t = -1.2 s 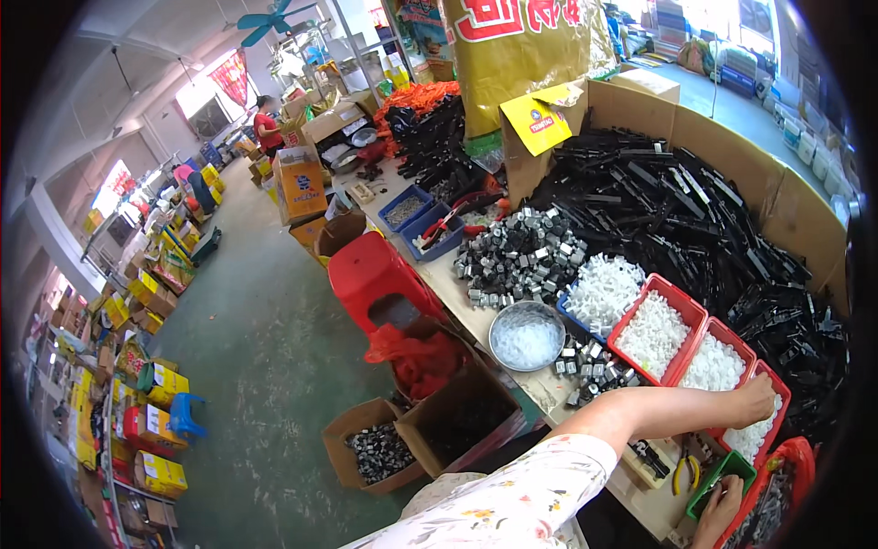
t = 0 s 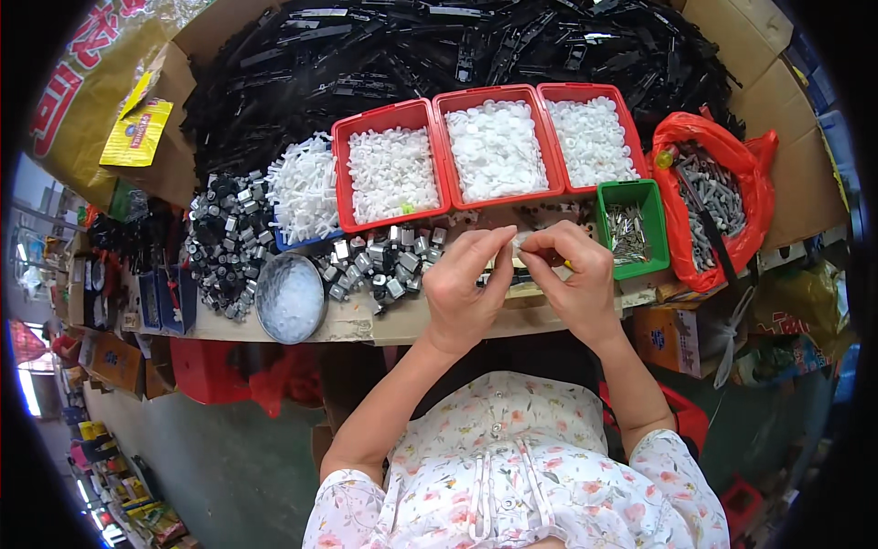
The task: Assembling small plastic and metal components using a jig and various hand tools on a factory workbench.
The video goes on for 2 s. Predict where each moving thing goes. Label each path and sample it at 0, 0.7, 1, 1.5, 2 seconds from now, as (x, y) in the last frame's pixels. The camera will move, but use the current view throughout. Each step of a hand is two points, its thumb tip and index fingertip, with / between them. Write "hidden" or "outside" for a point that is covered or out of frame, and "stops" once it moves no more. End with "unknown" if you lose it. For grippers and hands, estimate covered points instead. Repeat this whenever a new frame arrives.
small white plastic gear: (519, 240) (527, 269) (523, 276) (517, 269) (514, 277)
small metal pin: hidden (523, 261) (523, 281) (523, 261) hidden
left hand: (506, 249)/(510, 226) (511, 263)/(517, 239) (508, 271)/(518, 253) (521, 291)/(516, 257) (523, 294)/(516, 257)
right hand: (528, 254)/(529, 244) (537, 269)/(535, 253) (536, 279)/(537, 267) (532, 277)/(535, 265) (527, 281)/(528, 272)

